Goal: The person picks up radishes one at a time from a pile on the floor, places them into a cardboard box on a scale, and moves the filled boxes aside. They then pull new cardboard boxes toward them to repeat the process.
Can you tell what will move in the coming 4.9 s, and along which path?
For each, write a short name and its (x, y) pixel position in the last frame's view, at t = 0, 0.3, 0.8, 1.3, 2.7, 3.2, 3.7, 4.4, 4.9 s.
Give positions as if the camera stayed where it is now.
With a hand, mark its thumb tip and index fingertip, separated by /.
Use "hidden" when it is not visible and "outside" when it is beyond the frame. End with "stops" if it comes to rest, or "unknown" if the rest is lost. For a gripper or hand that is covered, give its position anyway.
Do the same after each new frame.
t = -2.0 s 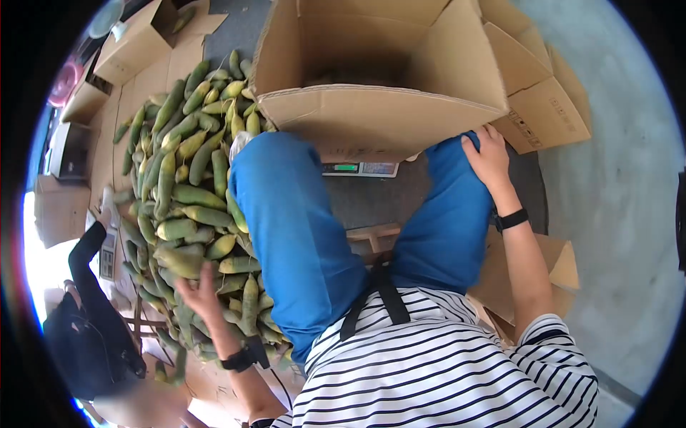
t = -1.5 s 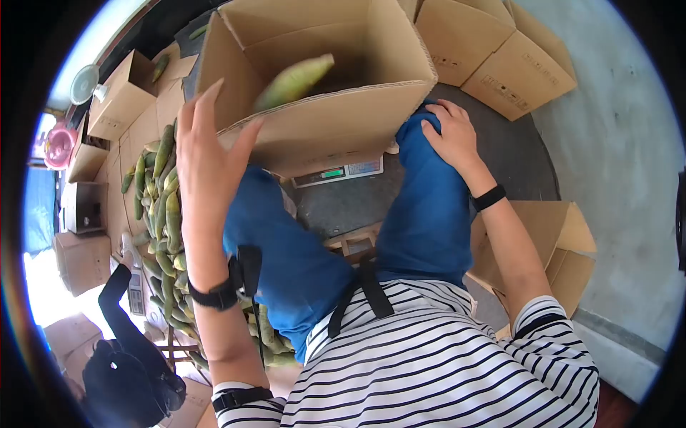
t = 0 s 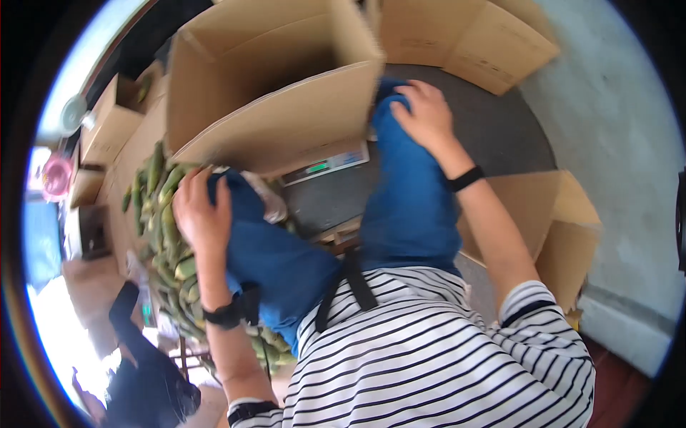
large open cardboard box: (536, 235) (536, 235) (533, 234) (532, 214) (525, 91) (524, 89) (522, 86) (521, 95) (521, 95)
left hand: (218, 180)/(207, 170) (210, 184)/(200, 174) (213, 185)/(203, 175) (210, 189)/(200, 177) (212, 185)/(203, 175) (215, 183)/(206, 173) (213, 184)/(204, 173) (212, 184)/(203, 174) (175, 229)/(134, 225)
right hand: (397, 104)/(400, 89) (430, 117)/(434, 100) (551, 197)/(567, 199) (567, 178)/(567, 187) (545, 108)/(539, 125) (538, 105)/(533, 108) (534, 133)/(530, 133) (436, 184)/(423, 190) (402, 144)/(398, 110)

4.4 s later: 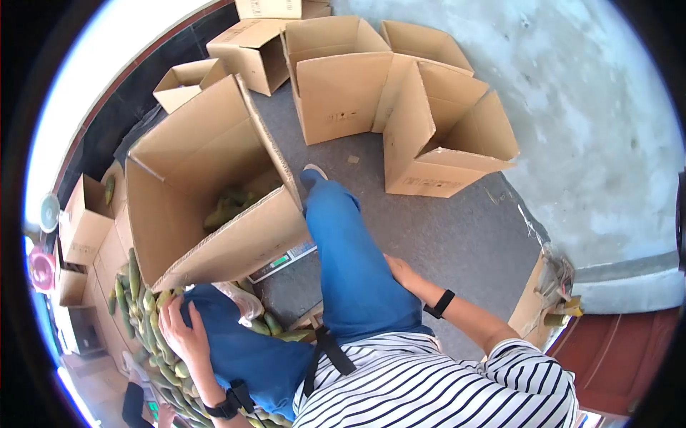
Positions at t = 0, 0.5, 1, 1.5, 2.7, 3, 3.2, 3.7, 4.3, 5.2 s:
large open cardboard box: (214, 187) (214, 187) (214, 187) (214, 187) (214, 187) (214, 187) (214, 187) (217, 185) (268, 169) (514, 319)
left hand: (188, 306)/(179, 299) (168, 346)/(135, 344) (223, 379)/(214, 379) (213, 388)/(196, 384) (231, 344)/(208, 331) (232, 339)/(211, 325) (203, 336)/(178, 321) (145, 231)/(142, 245) (160, 226)/(157, 227) (482, 306)/(469, 299)
right hand: (381, 258)/(373, 264) (327, 249)/(315, 223) (332, 236)/(319, 218) (335, 236)/(323, 216) (292, 204)/(285, 193) outside outside (248, 127)/(285, 127) (337, 146)/(351, 148) (553, 330)/(555, 335)

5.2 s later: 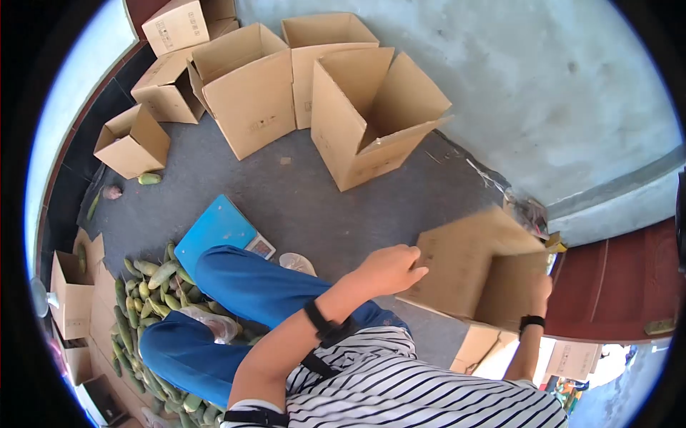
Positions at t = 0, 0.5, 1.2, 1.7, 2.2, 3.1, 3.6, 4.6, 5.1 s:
large open cardboard box: (488, 273) (425, 273) (425, 273) (425, 273) (425, 273) (425, 273) (425, 273) hidden hidden
large open cardboard box: (375, 118) (362, 113) (305, 148) (166, 172) (160, 208) (176, 203) stops
left hand: (423, 271)/(408, 267) (223, 294)/(217, 286) (177, 355)/(172, 354) (177, 358)/(172, 358) (176, 359)/(171, 356) (173, 360)/(171, 359) (176, 364)/(174, 363) (236, 395)/(232, 399) (249, 385)/(245, 396)
right hand: (532, 273)/(536, 278) (341, 113)/(347, 111) (348, 106)/(350, 108) (170, 208)/(176, 195) (162, 236)/(166, 222) (177, 236)/(173, 222) unknown

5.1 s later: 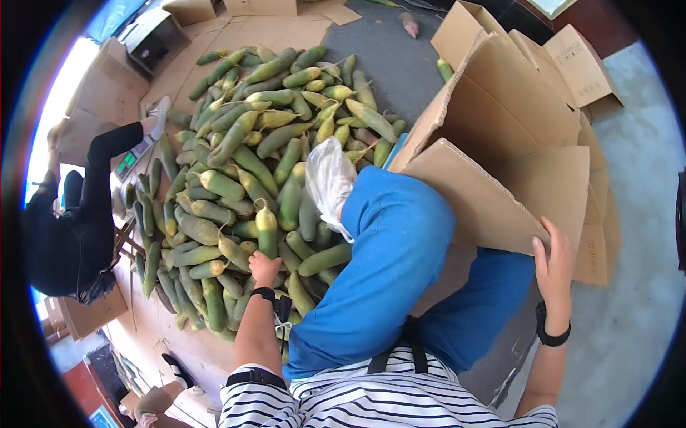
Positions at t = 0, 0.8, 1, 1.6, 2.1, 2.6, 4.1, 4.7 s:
green radish with a yellow tip: (266, 232) (308, 181) (491, 113) hidden hidden hidden hidden hidden
left hand: (279, 261)/(259, 256) (311, 244)/(303, 220) (466, 203)/(450, 128) (325, 148)/(317, 132) (314, 283)/(308, 263) (312, 254)/(297, 258) (323, 275)/(311, 264) (282, 263)/(269, 258)
right hand: (537, 239)/(544, 221) (540, 239)/(544, 229) (541, 239)/(544, 230) (542, 243)/(548, 240) (535, 232)/(542, 230) (536, 231)/(543, 231) (533, 238)/(542, 240) (536, 231)/(544, 232)

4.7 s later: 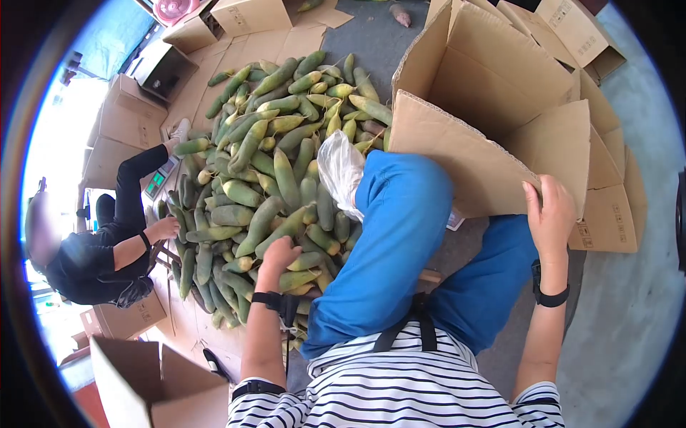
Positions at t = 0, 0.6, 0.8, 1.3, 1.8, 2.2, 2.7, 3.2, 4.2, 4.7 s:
green radish: (285, 231) (299, 232) (305, 226) (516, 86) hidden hidden hidden hidden hidden hidden
long dark green radish: (258, 226) (258, 226) (258, 226) (258, 226) (258, 226) (262, 213) (279, 213) (314, 125) hidden hidden
left hand: (300, 250)/(289, 247) (301, 259)/(283, 254) (308, 252)/(302, 255) (485, 124)/(471, 65) (283, 212)/(269, 199) (261, 243)/(245, 232) (286, 240)/(269, 238) (313, 199)/(295, 159) (296, 280)/(287, 264) (309, 270)/(303, 256)

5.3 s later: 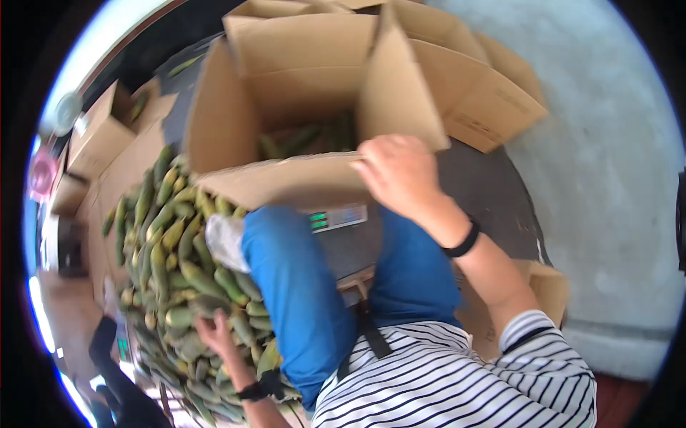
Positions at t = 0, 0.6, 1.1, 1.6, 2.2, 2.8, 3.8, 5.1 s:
large open cardboard box: (520, 300) (520, 300) (504, 313) (503, 305) (529, 170) (520, 175) (511, 184) (495, 229)
short green radish: (209, 307) (343, 134) hidden hidden hidden hidden hidden hidden
light green radish: hidden hidden hidden hidden hidden hidden (266, 365) (171, 281)
left hand: (216, 312)/(206, 310) (277, 164)/(254, 121) (296, 238)/(283, 207) (283, 243)/(272, 217) (282, 244)/(272, 219) (247, 271)/(232, 248) (244, 347)/(228, 345) (201, 312)/(162, 301)
right hand: (357, 166)/(367, 159) (451, 186)/(457, 154) (538, 281)/(541, 274) (550, 248)/(549, 254) (527, 170)/(534, 168) (534, 197)/(541, 192) (522, 186)/(524, 170) (362, 165)/(356, 139)

